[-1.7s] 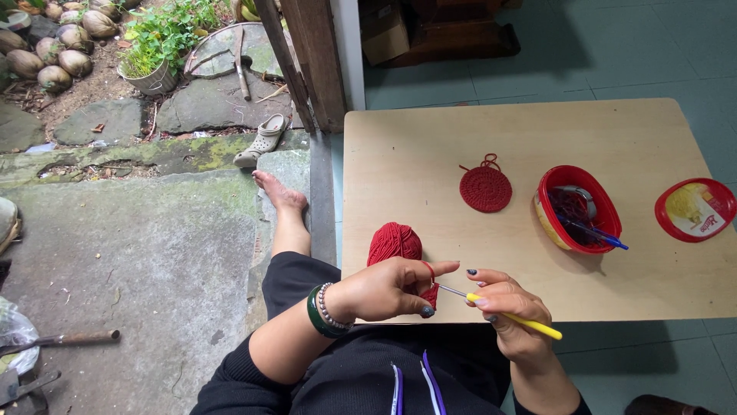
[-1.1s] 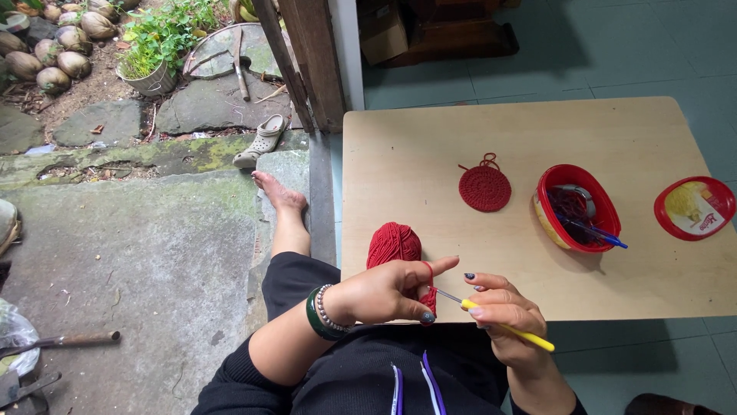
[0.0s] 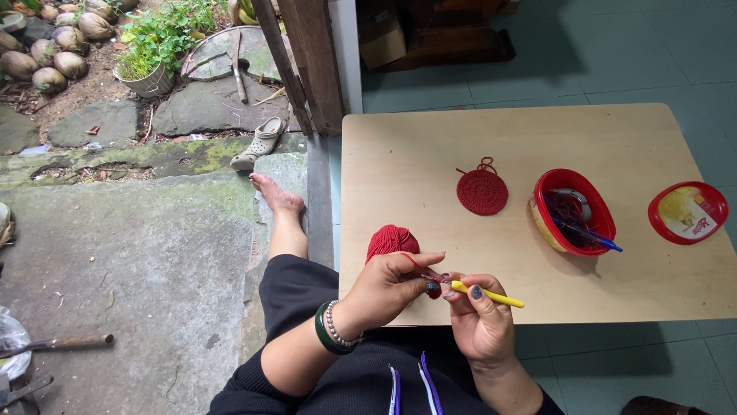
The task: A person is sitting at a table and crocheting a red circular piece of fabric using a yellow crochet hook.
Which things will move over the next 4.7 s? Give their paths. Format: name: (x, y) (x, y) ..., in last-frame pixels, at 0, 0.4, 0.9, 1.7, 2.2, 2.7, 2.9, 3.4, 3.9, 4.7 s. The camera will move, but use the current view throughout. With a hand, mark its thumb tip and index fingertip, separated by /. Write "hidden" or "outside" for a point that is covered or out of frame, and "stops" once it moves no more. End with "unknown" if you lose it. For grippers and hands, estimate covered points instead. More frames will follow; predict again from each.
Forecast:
yellow crochet hook: (476, 292) (470, 288) (468, 293) (476, 306) (479, 316) (486, 322) (488, 322) (490, 312) (466, 290) (464, 284)
small unfinished red crochet piece: (434, 287) (440, 282) (436, 284) (428, 297) (424, 296) (423, 299) (421, 300) (415, 297) (428, 287) (429, 278)
left hand: (430, 280)/(442, 273) (437, 281)/(439, 237) (433, 279)/(434, 241) (430, 289)/(431, 282) (428, 291)/(430, 286) (426, 294)/(435, 281) (425, 294)/(429, 291) (418, 293)/(420, 294) (424, 286)/(429, 286) (424, 278)/(423, 273)
right hand: (473, 290)/(466, 284) (467, 283)/(462, 276) (464, 289)/(459, 281) (463, 308)/(456, 304) (465, 316)/(458, 314) (473, 323)/(468, 321) (474, 325)/(469, 321) (482, 321)/(470, 313) (465, 287)/(459, 281) (465, 283)/(459, 275)

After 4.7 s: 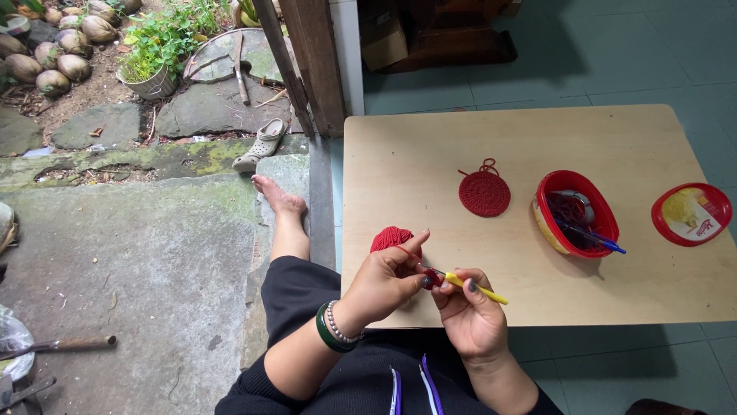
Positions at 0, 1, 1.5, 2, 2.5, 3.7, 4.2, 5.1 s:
yellow crochet hook: (466, 285) (467, 287) (463, 282) (470, 286) (466, 281) (463, 275) (459, 263) (461, 287)
left hand: (426, 279)/(425, 273) (421, 284)/(437, 256) (419, 285)/(427, 234) (416, 288)/(427, 230) (428, 288)/(431, 242) (422, 263)/(413, 218) (422, 256)/(412, 223) (423, 269)/(410, 222)
right hand: (468, 283)/(462, 276) (462, 286)/(455, 278) (461, 280)/(457, 273) (467, 284)/(464, 278) (467, 280)/(462, 274) (451, 274)/(445, 263) (427, 279)/(418, 260) (462, 285)/(453, 269)

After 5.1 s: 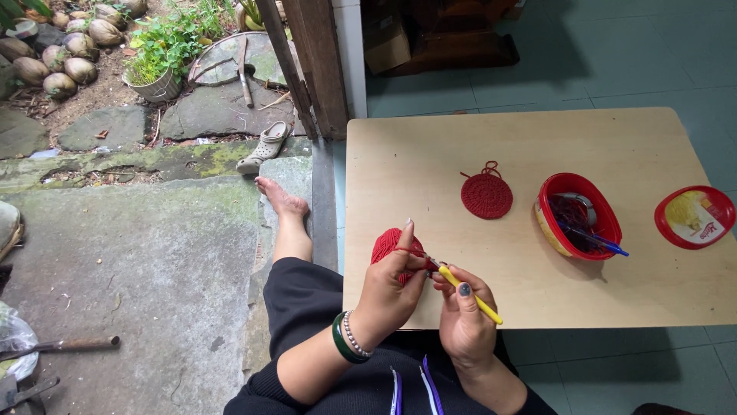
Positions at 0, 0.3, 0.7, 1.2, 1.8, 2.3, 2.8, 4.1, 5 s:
yellow crochet hook: (462, 288) (461, 280) (492, 291) (491, 292) (428, 296) (434, 304) (468, 306) (466, 274) (460, 288)
small unfinished red crochet piece: (431, 266) (433, 277) (432, 302) (432, 289) (432, 262) (423, 273) (424, 265) (422, 268) (421, 274)
left hand: (424, 270)/(411, 224) (429, 281)/(433, 273) (421, 305)/(445, 260) (422, 289)/(429, 294) (424, 262)/(416, 266) (412, 270)/(430, 240) (407, 261)/(415, 266) (421, 271)/(428, 245) (421, 268)/(426, 243)
right hand: (462, 287)/(454, 271) (473, 282)/(462, 269) (492, 293)/(469, 290) (468, 292)/(458, 291) (428, 285)/(417, 277) (432, 305)/(418, 299) (454, 303)/(442, 293) (473, 266)/(460, 265) (462, 293)/(450, 282)

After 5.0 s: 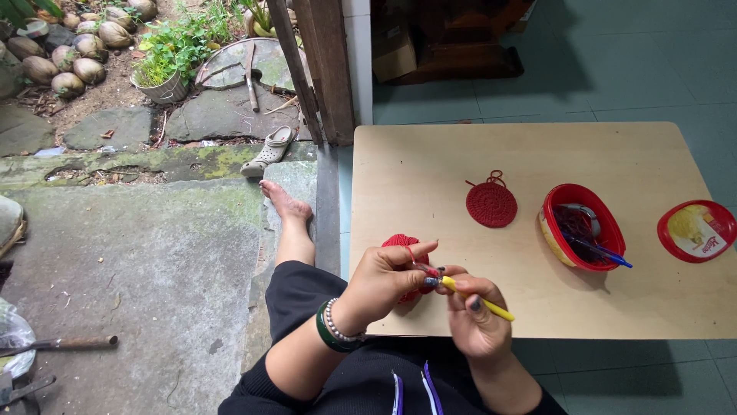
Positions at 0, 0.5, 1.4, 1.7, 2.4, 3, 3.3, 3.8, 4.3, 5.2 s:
yellow crochet hook: (470, 295) (492, 308) (500, 325) (499, 318) (494, 306) (485, 301) (491, 320) (488, 327) (487, 316) (471, 302)
small unfinished red crochet piece: (431, 280) (431, 287) (427, 294) (424, 296) (422, 294) (423, 289) (421, 298) (426, 302) stops
left hand: (431, 274)/(435, 249) (436, 292)/(443, 252) (429, 302)/(443, 263) (427, 305)/(445, 267) (428, 304)/(411, 298) (431, 298)/(442, 252) (426, 311)/(448, 266) (431, 318)/(452, 270) (436, 311)/(452, 272) (432, 289)/(434, 249)
right hand: (472, 300)/(460, 288) (477, 310)/(470, 308) (487, 328)/(477, 323) (491, 325)/(476, 320) (496, 308)/(480, 301) (483, 300)/(469, 294) (484, 326)/(474, 323) (481, 333)/(472, 331) (485, 321)/(477, 312) (474, 298)/(461, 292)

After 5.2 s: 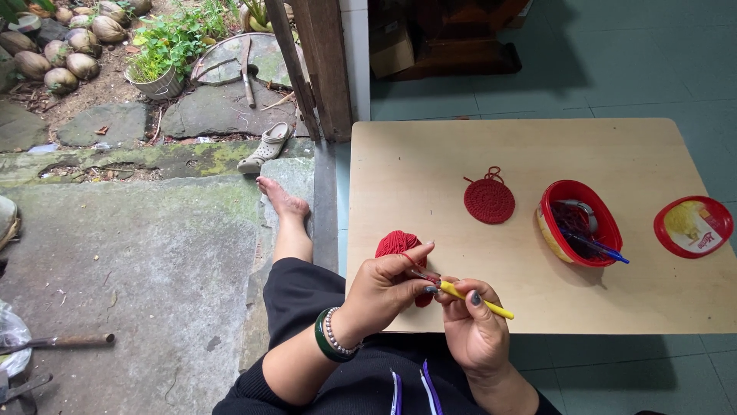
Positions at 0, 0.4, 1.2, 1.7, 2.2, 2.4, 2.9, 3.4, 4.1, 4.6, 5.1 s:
yellow crochet hook: (469, 297) (467, 301) (481, 307) (483, 315) (486, 308) (485, 300) (460, 290) (466, 284) (480, 281) (479, 282) (475, 287)
small unfinished red crochet piece: (426, 293) (419, 296) (415, 300) (412, 305) (411, 303) (413, 301) (422, 283) (426, 283) (446, 273) (447, 275) (438, 281)
left hand: (430, 285)/(432, 245) (422, 287)/(425, 244) (419, 296)/(426, 246) (418, 303)/(429, 254) (414, 300)/(416, 298) (416, 297)/(417, 296) (428, 288)/(423, 238) (413, 280)/(419, 276) (434, 277)/(421, 227) (435, 281)/(435, 279) (434, 282)/(427, 229)
right hand: (472, 294)/(459, 288) (469, 304)/(461, 295) (476, 316)/(470, 318) (480, 323)/(468, 326) (481, 318)/(469, 314) (485, 306)/(469, 302) (466, 284)/(456, 280) (468, 282)/(458, 276) (484, 280)/(477, 272) (483, 281)/(472, 272) (481, 286)/(468, 278)

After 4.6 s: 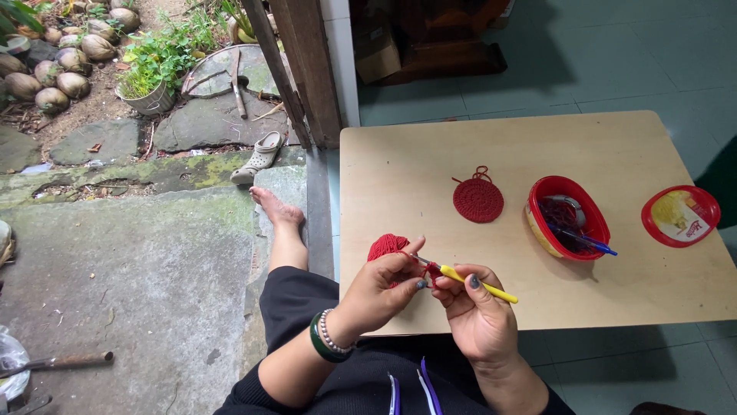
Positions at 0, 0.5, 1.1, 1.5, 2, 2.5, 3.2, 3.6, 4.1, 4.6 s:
yellow crochet hook: (466, 280) (462, 285) (456, 288) (452, 290) (455, 287) (457, 290) (462, 290) (459, 293) (459, 295) (479, 306)
small unfinished red crochet piece: (434, 274) (425, 281) (419, 280) (416, 281) (416, 278) (421, 277) (426, 269) (429, 270) (432, 271) (426, 289)
left hand: (422, 281)/(422, 279) (421, 282)/(413, 230) (409, 281)/(417, 244) (411, 280)/(405, 234) (420, 285)/(407, 228) (412, 274)/(400, 226) (415, 269)/(393, 221) (422, 267)/(392, 216) (427, 273)/(406, 223) (427, 295)/(421, 233)
right hand: (470, 279)/(459, 270) (468, 283)/(455, 277) (457, 284)/(444, 276) (452, 287)/(439, 279) (458, 282)/(445, 276) (460, 286)/(448, 276) (463, 286)/(451, 277) (462, 289)/(450, 281) (454, 298)/(451, 284) (473, 313)/(460, 313)

